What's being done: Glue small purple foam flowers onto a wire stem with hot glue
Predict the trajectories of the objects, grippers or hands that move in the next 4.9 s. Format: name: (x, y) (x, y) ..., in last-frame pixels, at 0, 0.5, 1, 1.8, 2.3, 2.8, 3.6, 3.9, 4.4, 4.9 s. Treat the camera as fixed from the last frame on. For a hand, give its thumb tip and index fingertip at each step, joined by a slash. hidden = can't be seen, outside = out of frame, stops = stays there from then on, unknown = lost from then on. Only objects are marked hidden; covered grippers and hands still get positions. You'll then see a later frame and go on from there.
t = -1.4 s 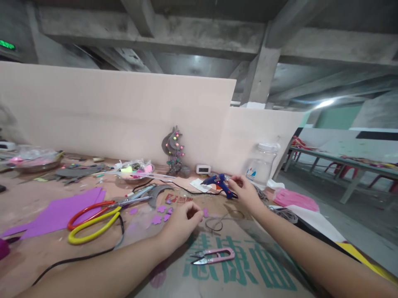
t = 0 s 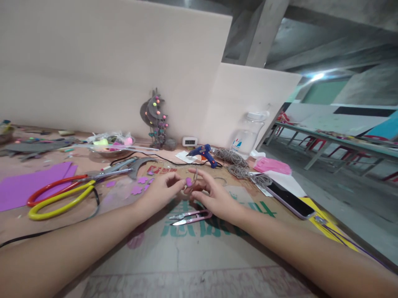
thin gray wire stem: (195, 179) (195, 179) (190, 179) (192, 187) (189, 177) (187, 192) (191, 192) stops
left hand: (186, 181)/(185, 188) (190, 186)/(188, 191) (187, 189)/(186, 194) (187, 182)/(184, 186) (190, 189)/(188, 194) (185, 176)/(190, 183) (191, 187)/(189, 192) (190, 187)/(186, 196) (191, 189)/(187, 196) (191, 190)/(188, 197)
right hand: (194, 194)/(189, 171) (194, 188)/(191, 173) (192, 188)/(190, 177) (194, 184)/(196, 190) (194, 183)/(194, 187) (192, 188)/(192, 190) (193, 187)/(195, 192) stops

